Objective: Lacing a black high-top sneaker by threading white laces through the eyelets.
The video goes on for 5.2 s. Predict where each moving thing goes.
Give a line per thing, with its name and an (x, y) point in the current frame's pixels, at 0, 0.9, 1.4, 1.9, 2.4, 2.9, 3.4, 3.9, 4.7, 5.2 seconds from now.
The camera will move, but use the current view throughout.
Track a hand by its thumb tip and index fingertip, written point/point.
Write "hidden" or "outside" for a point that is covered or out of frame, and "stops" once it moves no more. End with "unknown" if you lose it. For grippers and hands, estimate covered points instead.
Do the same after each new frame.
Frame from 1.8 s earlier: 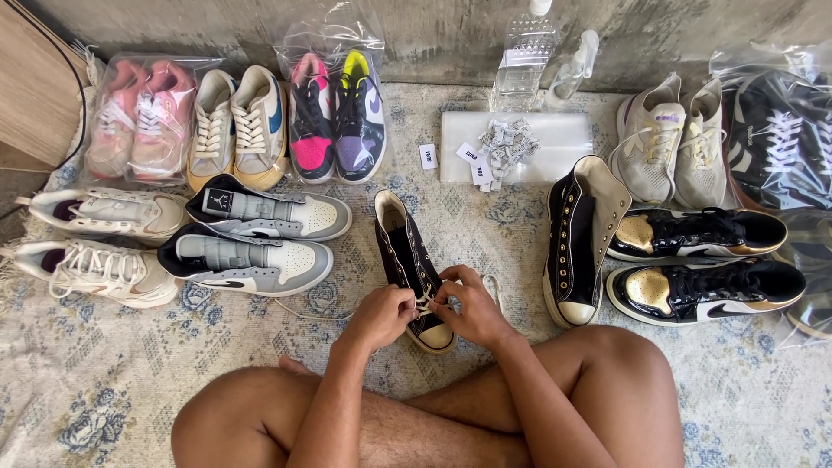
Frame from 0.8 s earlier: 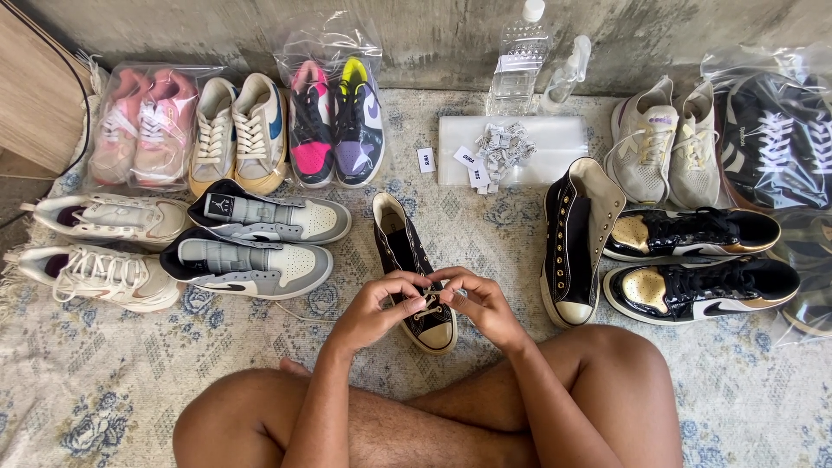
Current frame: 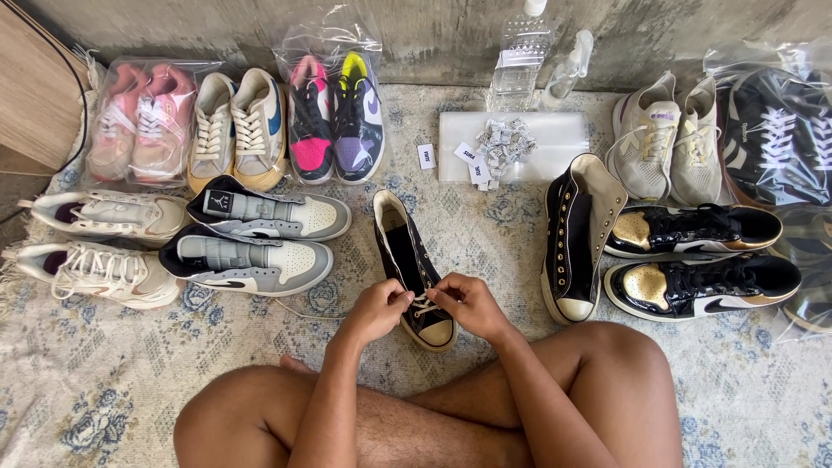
white shoelace: (424, 304) (420, 303) (421, 303) (425, 304) (427, 300) (423, 301) (428, 296) (439, 287) (417, 278) (414, 291)
left hand: (409, 302)/(404, 310) (400, 339)/(395, 345) (405, 325)/(398, 322) (411, 316)/(409, 320) (413, 304)/(415, 308) (394, 363)/(393, 356) (440, 302)/(430, 273) (436, 280)/(437, 268) (394, 258)/(392, 251) (369, 272)/(371, 250)
right hand: (435, 293)/(434, 299) (439, 291)/(453, 290) (441, 293)/(441, 294) (441, 298)/(442, 300) (444, 291)/(444, 295) (449, 286)/(450, 295) (445, 291)/(448, 300) (448, 293)/(450, 304) (456, 278)/(455, 288) (450, 287)/(447, 293)

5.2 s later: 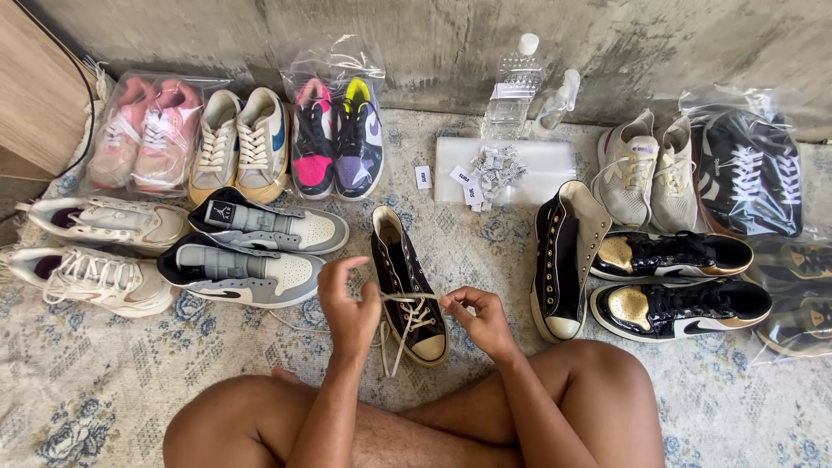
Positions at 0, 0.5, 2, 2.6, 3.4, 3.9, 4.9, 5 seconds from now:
white shoelace: (411, 303) (430, 316) (434, 285) (472, 320) (415, 318) stops
left hand: (368, 283)/(371, 261) (425, 311)/(421, 314) (413, 259)/(422, 263) (453, 327)/(449, 319) (402, 325)/(399, 331) (398, 334)/(397, 338) (448, 356)/(446, 362) (453, 364)/(452, 369)
right hand: (445, 301)/(442, 306) (436, 312)/(433, 319) (468, 289)/(468, 299) (454, 319)/(466, 320) (439, 302)/(437, 290) (422, 313)/(428, 317) (427, 334)/(430, 332) (427, 337)/(430, 335)

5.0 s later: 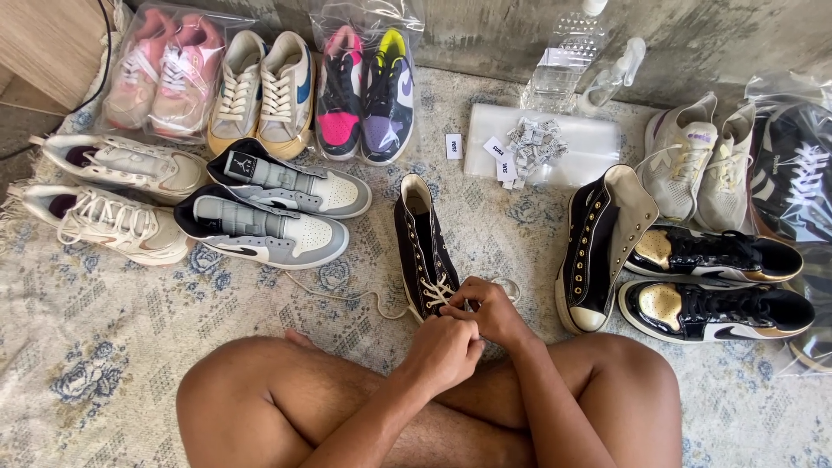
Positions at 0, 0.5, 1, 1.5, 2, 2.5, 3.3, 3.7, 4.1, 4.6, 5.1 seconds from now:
white shoelace: (438, 295) (436, 291) (441, 297) (443, 293) (444, 293) (447, 293) (448, 298) (449, 299) (457, 301) (464, 304) (460, 291)
left hand: (473, 343)/(472, 348) (418, 299)/(418, 298) (436, 287)/(422, 298) (434, 287)/(429, 307) (432, 300)/(426, 293) (432, 291)/(443, 286) (435, 296)/(442, 296) (435, 295)/(440, 293) (454, 303)/(461, 301) (459, 305)/(464, 305) (446, 288)/(452, 289)
right hand: (448, 313)/(451, 312) (451, 301)/(455, 314) (443, 314)/(449, 324) (444, 320)/(453, 332) (456, 309)/(469, 324) (459, 303)/(478, 322) (460, 306)/(480, 324) (463, 302)/(482, 325) (465, 305)/(485, 325) (473, 304)/(491, 325) (474, 295)/(482, 312)

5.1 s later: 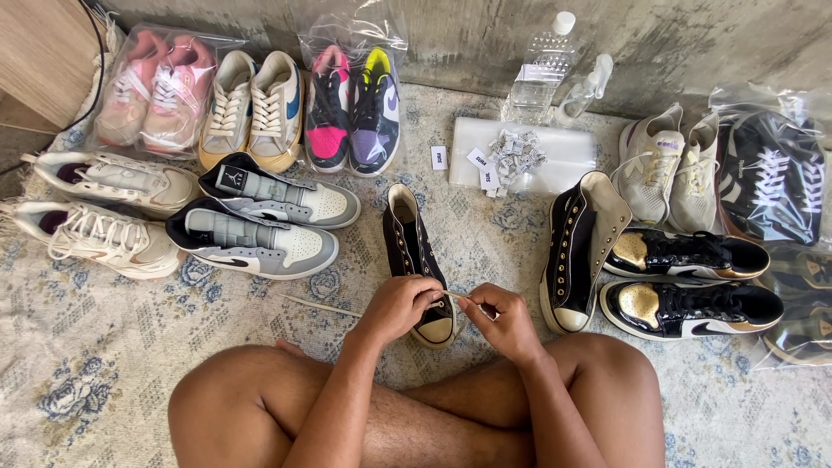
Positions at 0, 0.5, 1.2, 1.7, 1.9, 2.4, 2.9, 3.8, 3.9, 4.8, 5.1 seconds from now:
white shoelace: (450, 295) (449, 293) (443, 294) (445, 292) (447, 290) (447, 288) (448, 300) (459, 306) (460, 307) (470, 302) (472, 305)
left hand: (436, 293)/(443, 294) (430, 290)/(439, 287) (421, 293)/(431, 287) (417, 287)/(426, 283) (417, 288)/(425, 282) (407, 291)/(416, 284) (406, 318)/(412, 313) (434, 347)/(432, 328) (436, 350)/(435, 327) (470, 315)/(460, 312) (473, 305)/(469, 316)
right hand: (464, 298)/(472, 315) (474, 305)/(494, 327) (476, 301)/(490, 319) (482, 298)/(486, 314) (486, 299)/(490, 312) (498, 292)/(504, 304) (496, 286)/(501, 298) (499, 277)/(503, 288) (498, 277)/(501, 289) (473, 304)/(480, 325) (476, 304)/(481, 323)

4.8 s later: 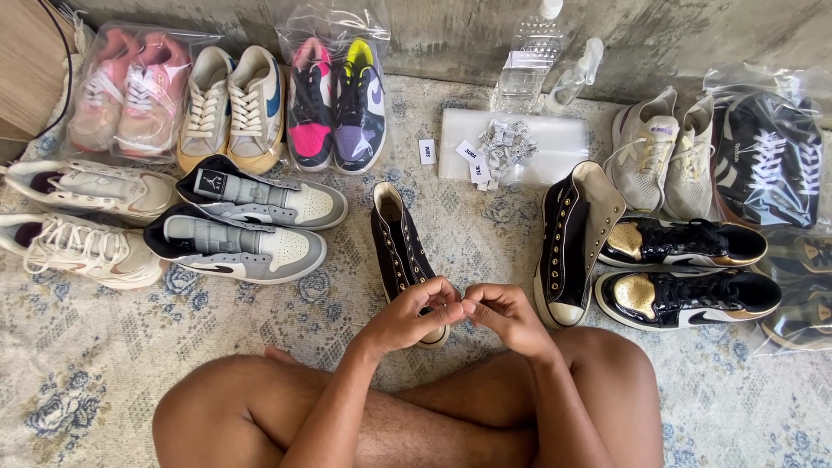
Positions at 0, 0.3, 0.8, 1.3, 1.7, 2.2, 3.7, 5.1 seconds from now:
white shoelace: (462, 303) (463, 306) (453, 306) (423, 290) (400, 290) (400, 295) (441, 307) (404, 282)
left hand: (461, 316)/(452, 313) (464, 306)/(460, 318) (443, 302)/(442, 313) (385, 269)/(387, 280) (309, 245)/(310, 276) (339, 255)/(336, 273) (432, 307)/(435, 317) (357, 253)/(357, 266)
right hand: (465, 305)/(472, 326) (468, 305)/(473, 324) (468, 303)/(469, 320) (468, 300)/(467, 317) (466, 304)/(466, 320) (470, 306)/(468, 321) (453, 302)/(451, 317) (459, 292)/(453, 301)

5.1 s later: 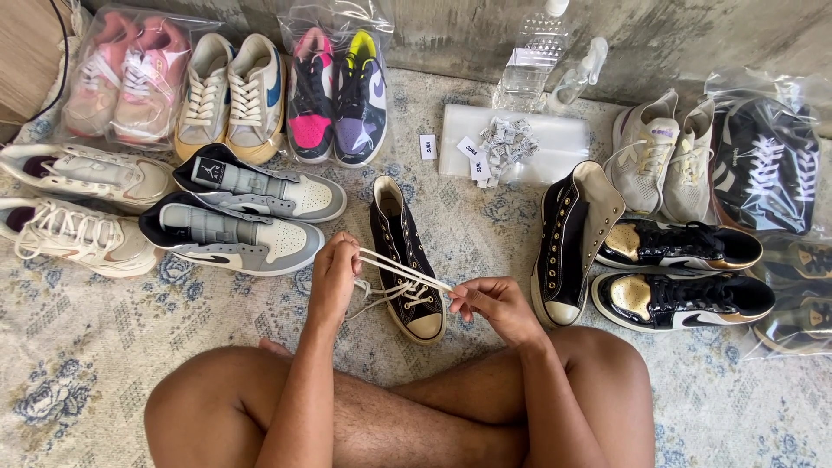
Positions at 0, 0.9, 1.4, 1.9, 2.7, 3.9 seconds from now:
white shoelace: (404, 276) (442, 301) (444, 288) (445, 288) (442, 291) (454, 284)
left hand: (357, 245)/(358, 257) (443, 308)/(448, 298) (435, 288)/(440, 284) (440, 295)/(444, 284) (440, 291)/(438, 279) (441, 296)/(444, 285)
right hand: (459, 287)/(453, 296) (451, 309)/(442, 306) (458, 292)/(456, 282) (458, 294)/(458, 283) (453, 294)/(452, 286) (482, 279)/(478, 272)

